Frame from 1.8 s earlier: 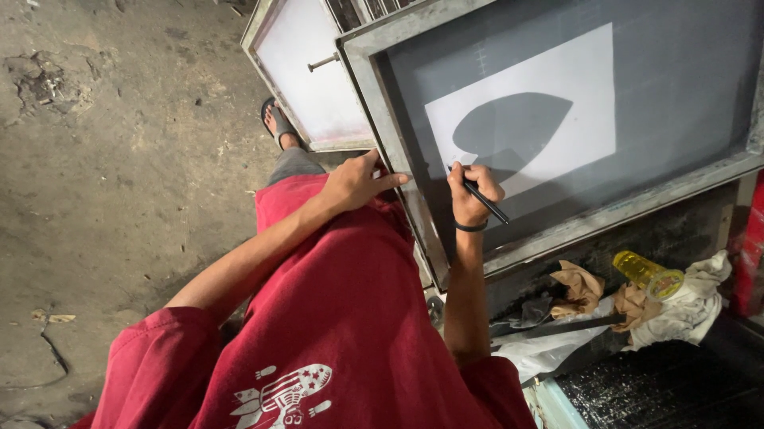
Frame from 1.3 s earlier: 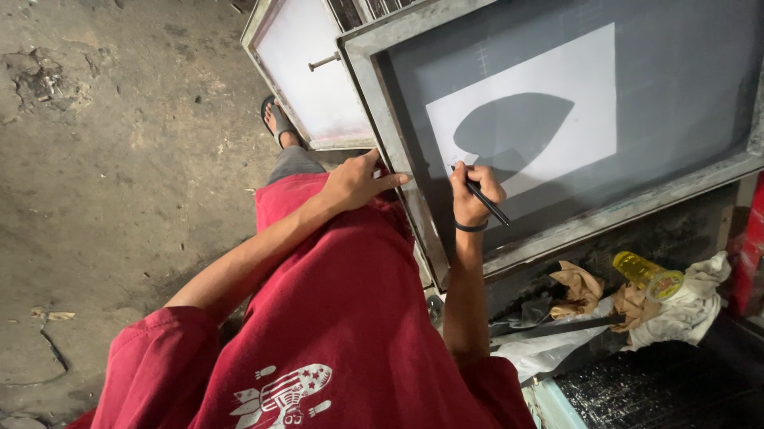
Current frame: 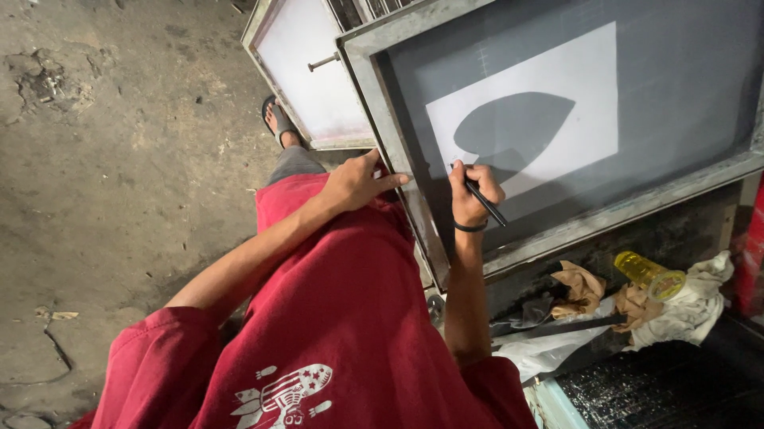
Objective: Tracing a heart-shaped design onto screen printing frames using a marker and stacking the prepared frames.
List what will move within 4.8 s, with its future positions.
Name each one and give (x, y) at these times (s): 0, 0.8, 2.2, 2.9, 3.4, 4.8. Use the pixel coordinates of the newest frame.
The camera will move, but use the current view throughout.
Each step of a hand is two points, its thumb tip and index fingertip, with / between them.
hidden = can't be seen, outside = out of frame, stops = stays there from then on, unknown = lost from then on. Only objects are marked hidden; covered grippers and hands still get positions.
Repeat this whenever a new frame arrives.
black marker pen: (480, 197) (478, 196) (499, 268) (443, 364) outside outside
silver screen printing frame: (562, 102) (562, 103) (565, 113) (531, 208) (370, 408) (309, 317)
left hand: (406, 180)/(382, 173) (406, 181)/(383, 174) (443, 30)/(400, 3) (304, 116)/(263, 89) outside (173, 246)/(134, 215)
right hand: (462, 161)/(464, 179) (461, 161)/(463, 181) (512, 253)/(504, 257) (464, 339)/(460, 346) outside (375, 426)/outside

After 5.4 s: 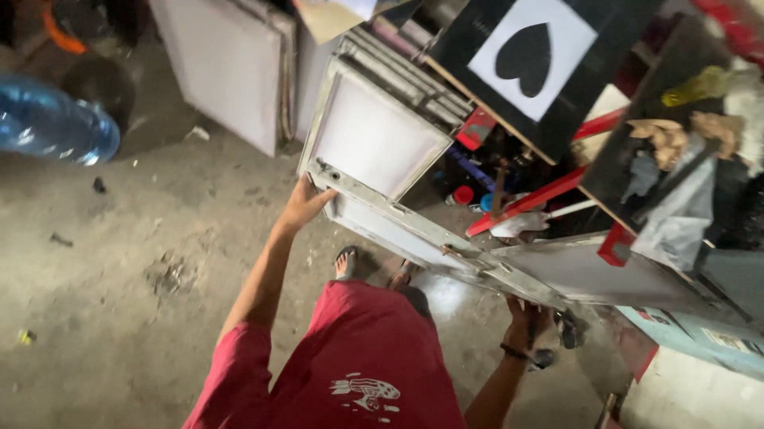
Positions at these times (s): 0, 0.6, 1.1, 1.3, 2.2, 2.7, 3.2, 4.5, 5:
black marker pen: (531, 327) (427, 269) hidden hidden hidden hidden hidden (281, 237) (431, 247)
silver screen printing frame: (424, 244) (339, 227) (368, 199) (376, 178) (366, 164) stops
pink-stained gray screen printing frame: (221, 62) (221, 62) (221, 62) (221, 62) (206, 47) (153, 80) hidden (160, 112) (356, 49)
left hand: (337, 188)/(330, 168) (286, 191)/(275, 178) (314, 149)/(300, 146) (330, 130)/(323, 123) (239, 54)/(247, 32) (175, 96)/(183, 93) unknown
right hand: (508, 295)/(539, 285) (413, 256)/(424, 254) (424, 222)/(436, 224) (459, 208)/(450, 207) unknown

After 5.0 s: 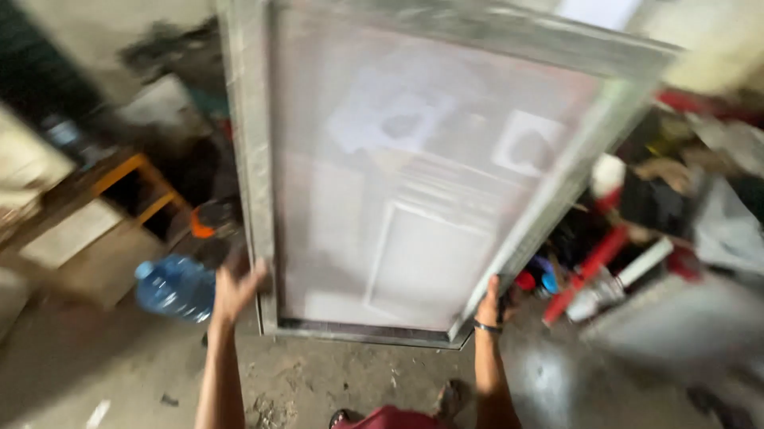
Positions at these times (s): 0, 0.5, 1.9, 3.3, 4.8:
black marker pen: (503, 303) (581, 314) hidden (615, 188) hidden
pink-stained gray screen printing frame: (406, 173) (460, 241) (516, 168) (530, 155) (527, 159)
left hand: (273, 263)/(250, 249) (398, 264)/(378, 281) (476, 139)/(448, 139) (474, 142)/(455, 143) (473, 145)/(454, 147)
right hand: (497, 276)/(500, 280) (563, 291)/(568, 300) (585, 189)/(608, 184) (595, 183)/(610, 175) (591, 186)/(612, 182)

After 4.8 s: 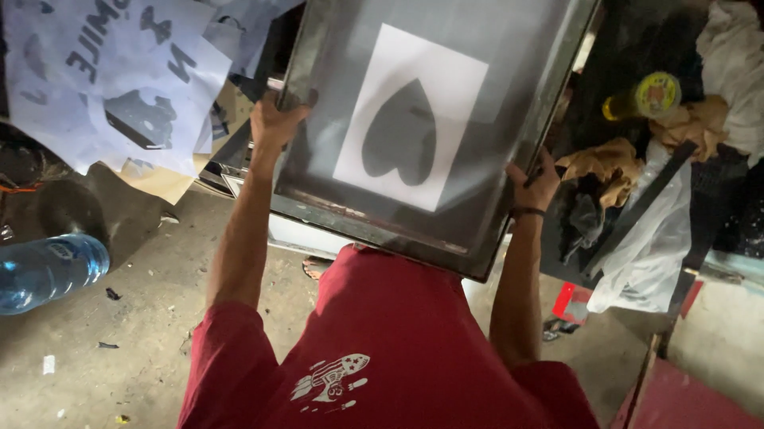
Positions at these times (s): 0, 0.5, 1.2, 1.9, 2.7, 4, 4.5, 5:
black marker pen: hidden hidden hidden hidden hidden (544, 160) (484, 104) (485, 68)
left hand: (309, 109)/(282, 99) (310, 109)/(282, 98) (310, 107)/(273, 98) (311, 106)/(277, 97) (314, 107)/(275, 93) (301, 151)/(262, 140) (362, 224)/(356, 232) (365, 228)/(357, 244)
right hand: (505, 162)/(540, 147) (506, 159)/(542, 144) (505, 160)/(535, 143) (501, 158)/(531, 142) (500, 159)/(531, 144) (549, 149)/(542, 129) (450, 97)/(459, 104) (452, 64)/(465, 72)

